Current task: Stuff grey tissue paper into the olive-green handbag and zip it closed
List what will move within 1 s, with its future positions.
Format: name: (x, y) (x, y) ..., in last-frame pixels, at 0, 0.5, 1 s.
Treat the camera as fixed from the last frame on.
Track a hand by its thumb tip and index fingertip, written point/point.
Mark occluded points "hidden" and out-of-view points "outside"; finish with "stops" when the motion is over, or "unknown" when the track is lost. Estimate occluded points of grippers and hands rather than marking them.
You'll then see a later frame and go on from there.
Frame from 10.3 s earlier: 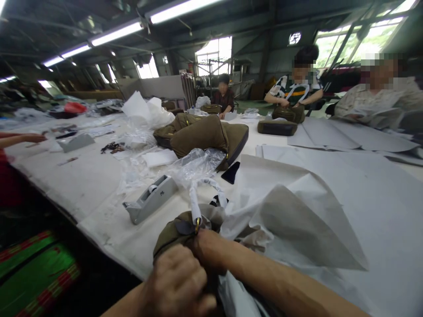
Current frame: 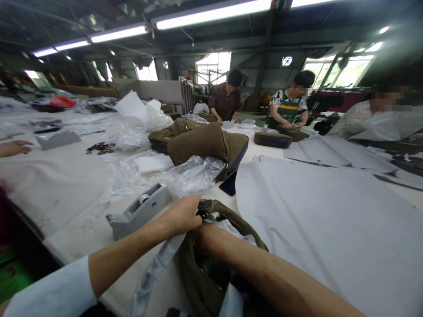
crumpled grey tissue paper: (209, 240) (216, 235) (212, 237)
left hand: (196, 215)/(203, 210) (199, 218)/(212, 206) (196, 242)/(196, 237)

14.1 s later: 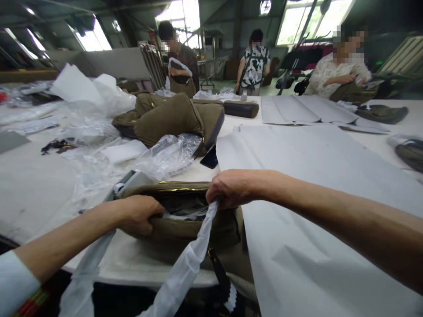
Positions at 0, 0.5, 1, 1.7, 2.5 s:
olive-green handbag: (185, 220) (186, 233) (189, 235) (165, 248) (192, 226)
crumpled grey tissue paper: (185, 210) (177, 209) (181, 211) (157, 217) (195, 209)
left hand: (151, 230)/(160, 226) (198, 235)/(206, 225) (198, 241)/(206, 231) (150, 252)/(168, 225) (181, 225)/(181, 219)
right hand: (220, 207)/(217, 208) (208, 307)/(215, 308) outside (168, 243)/(178, 247) (206, 235)/(198, 224)

